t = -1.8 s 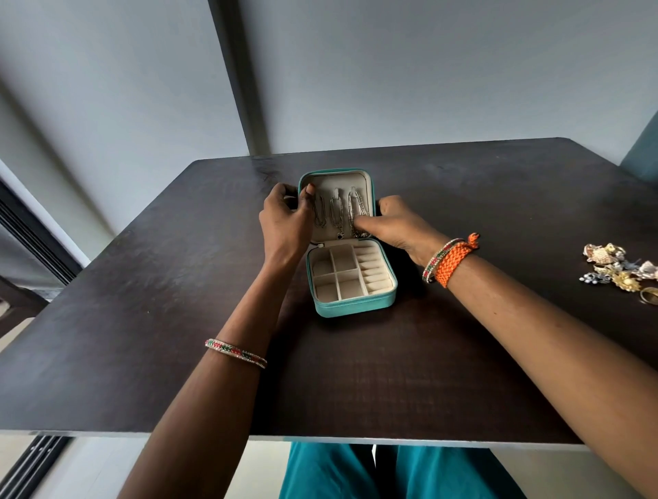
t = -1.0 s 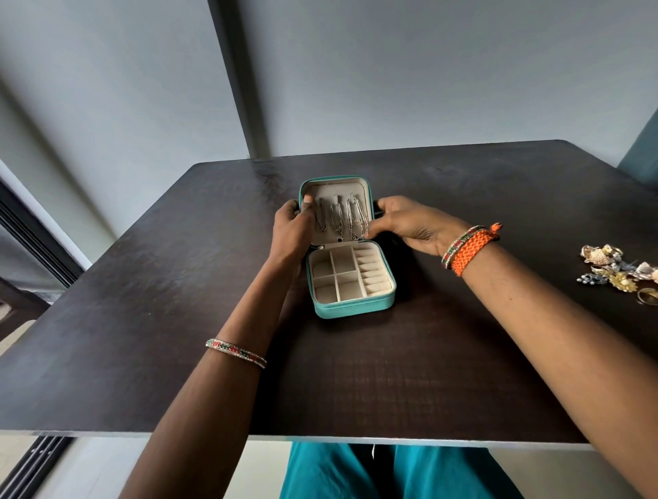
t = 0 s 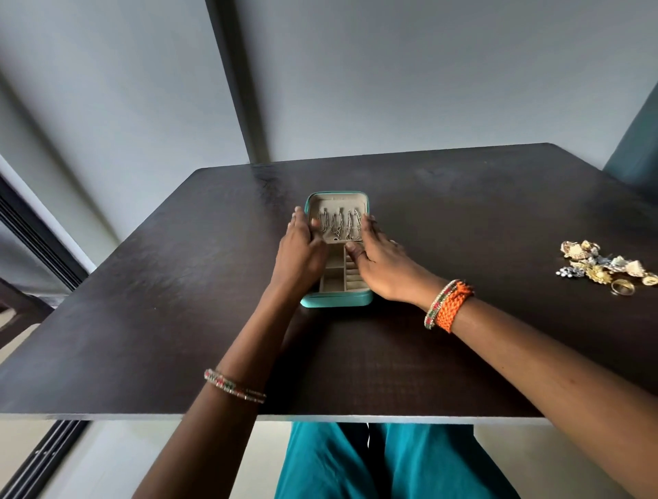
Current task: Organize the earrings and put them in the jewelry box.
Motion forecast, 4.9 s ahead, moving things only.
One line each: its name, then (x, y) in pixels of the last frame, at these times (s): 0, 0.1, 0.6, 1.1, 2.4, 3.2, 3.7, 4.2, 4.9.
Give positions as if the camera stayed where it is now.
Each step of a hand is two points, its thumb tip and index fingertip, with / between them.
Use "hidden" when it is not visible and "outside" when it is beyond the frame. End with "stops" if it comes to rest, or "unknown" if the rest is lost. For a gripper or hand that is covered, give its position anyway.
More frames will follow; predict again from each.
gold ring: (622, 287) (622, 287) (622, 287) (622, 286) (506, 226) (356, 236) (351, 253) stops
left hand: (314, 222)/(298, 205) (320, 229)/(306, 213) (360, 213)/(342, 187) (545, 262)/(548, 240) (495, 233)/(509, 231) (295, 222)/(295, 213) (301, 259)/(304, 242) stops
right hand: (347, 244)/(364, 213) (347, 245)/(364, 214) (402, 222)/(410, 204) (643, 277)/(612, 267) (503, 231)/(507, 225) (353, 234)/(366, 241) (349, 250)/(356, 250) (368, 227)/(369, 228) (370, 241)/(350, 245)

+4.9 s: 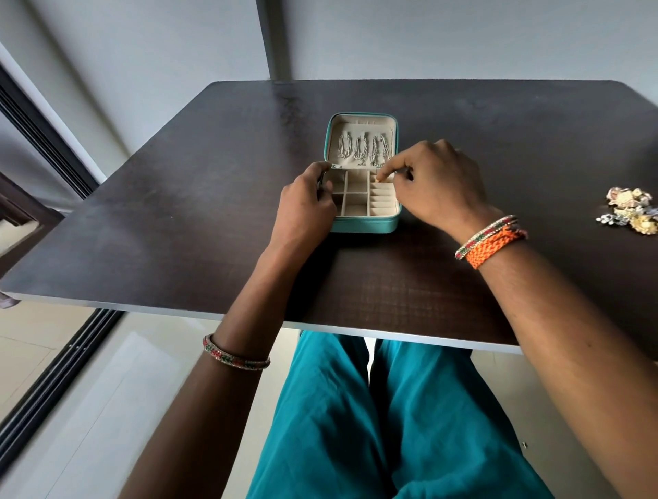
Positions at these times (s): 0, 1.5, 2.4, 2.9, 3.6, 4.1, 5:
gold ring: hidden hidden (584, 192) (447, 165) (384, 180) (377, 184) (378, 186)
left hand: (324, 180)/(329, 162) (542, 200)/(555, 200) (592, 175)/(605, 194) (396, 138)/(414, 140) (328, 199)/(324, 169) stops
right hand: (401, 165)/(378, 169) outside (593, 190)/(581, 195) (458, 175)/(453, 175) (393, 173)/(395, 182) (382, 180)/(385, 181) (403, 179)/(376, 178)

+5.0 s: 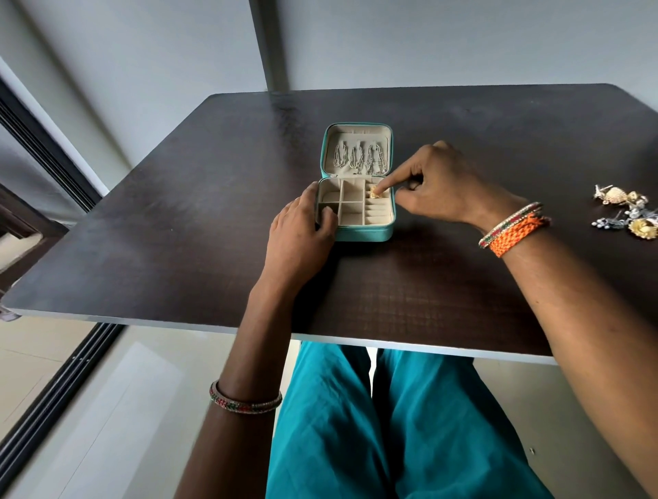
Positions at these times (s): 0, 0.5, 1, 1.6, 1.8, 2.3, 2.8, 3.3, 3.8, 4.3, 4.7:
gold ring: hidden hidden hidden hidden hidden hidden (652, 184) (607, 142) (454, 157) (384, 164) (380, 196)
left hand: (325, 206)/(317, 176) (361, 186)/(348, 154) (627, 187)/(630, 147) (640, 219)/(639, 189) outside/(644, 179) (642, 224)/(634, 191) (602, 176)/(613, 176) (620, 147)/(622, 154) (434, 162)/(458, 150) (325, 182)/(306, 159) (321, 197)/(306, 175)
right hand: (398, 187)/(370, 187) (466, 158)/(433, 160) outside outside outside/(645, 214) outside/(654, 184) outside (643, 141)/(641, 137) (468, 162)/(459, 169) (392, 172)/(388, 171) (385, 190)/(398, 189)

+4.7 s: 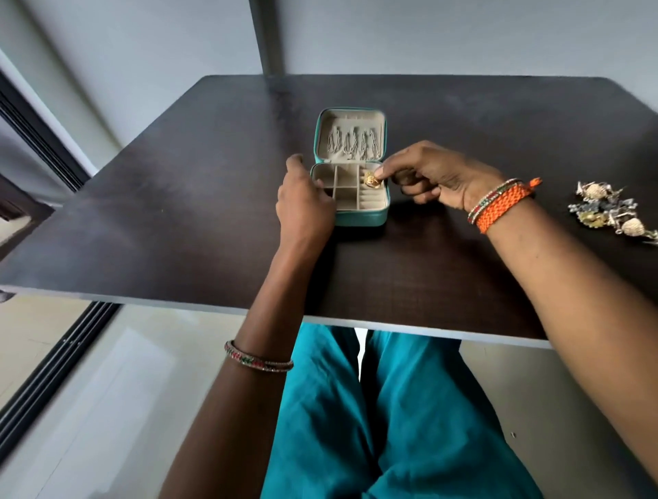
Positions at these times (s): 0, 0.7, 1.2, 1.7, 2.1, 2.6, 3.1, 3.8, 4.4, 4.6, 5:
gold ring: hidden hidden hidden hidden hidden hidden hidden hidden (630, 169) (598, 153) (416, 175)
left hand: (314, 182)/(300, 160) (312, 182)/(308, 164) (311, 181)/(309, 165) (313, 180)/(309, 165) (327, 184)/(333, 152) (515, 195)/(540, 167) (595, 198)/(576, 169) (590, 204)/(578, 185) (628, 176)/(622, 186) (583, 163)/(606, 164) (406, 179)/(408, 168)
right hand: (377, 176)/(390, 175) (377, 178)/(380, 179) (394, 170)/(367, 178) (390, 176)/(363, 185) (418, 151)/(392, 159) (605, 201)/(584, 196) (603, 225)/(598, 199) (620, 214)/(617, 219) (630, 173)/(644, 169) (601, 168)/(610, 151) (421, 183)/(421, 167)

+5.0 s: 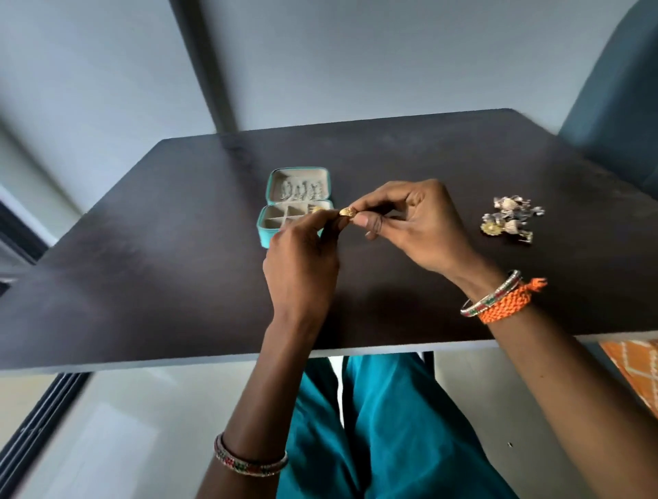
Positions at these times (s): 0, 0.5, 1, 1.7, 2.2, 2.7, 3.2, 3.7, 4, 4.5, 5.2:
gold ring: (347, 212) (319, 210) (319, 230) (314, 234) (313, 237) (315, 238) (323, 222) stops
gold earring with dark beads: hidden hidden hidden hidden hidden hidden hidden (525, 235) (526, 237) (527, 239) (522, 218)
left hand: (340, 217)/(340, 207) (277, 229)/(258, 197) (279, 233)/(264, 203) (278, 231)/(271, 210) (278, 231)/(273, 212) (278, 231)/(274, 212) (302, 224)/(306, 205) (446, 198)/(459, 185) (465, 211)/(471, 207) (472, 223)/(480, 217) (522, 234)/(514, 209)
right hand: (353, 218)/(350, 205) (331, 216)/(325, 215) (326, 231)/(323, 234) (324, 224)/(318, 221) (330, 235)/(307, 236) (335, 230)/(312, 231) (376, 200)/(357, 204) (518, 212)/(505, 211) (519, 223)/(515, 216) (524, 244)/(536, 242) (536, 204)/(537, 229)

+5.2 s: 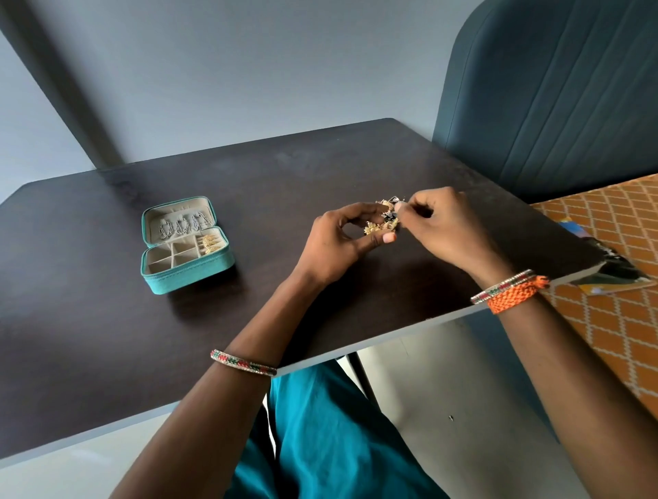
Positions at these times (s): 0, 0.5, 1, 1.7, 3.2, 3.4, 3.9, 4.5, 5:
gold earring with dark beads: (391, 218) (360, 203) (345, 216) (347, 220) (322, 202) (318, 204) (305, 223) (300, 221) (299, 221)
gold earring with dark beads: hidden hidden hidden hidden (349, 207) (337, 205) (315, 220) stops
left hand: (392, 232)/(384, 211) (356, 204)/(362, 212) (342, 203)/(347, 217) (345, 205)/(349, 221) (320, 194)/(323, 206) (314, 195)/(317, 206) (298, 209)/(299, 216) (297, 209)/(294, 216) (294, 207)/(290, 216)
right hand: (399, 204)/(405, 226) (377, 197)/(372, 207) (369, 215)/(375, 216) (411, 218)/(396, 219) (341, 193)/(338, 192) (339, 204)/(330, 195) (309, 217)/(311, 211) (311, 216)/(313, 209) (303, 186)/(325, 211)

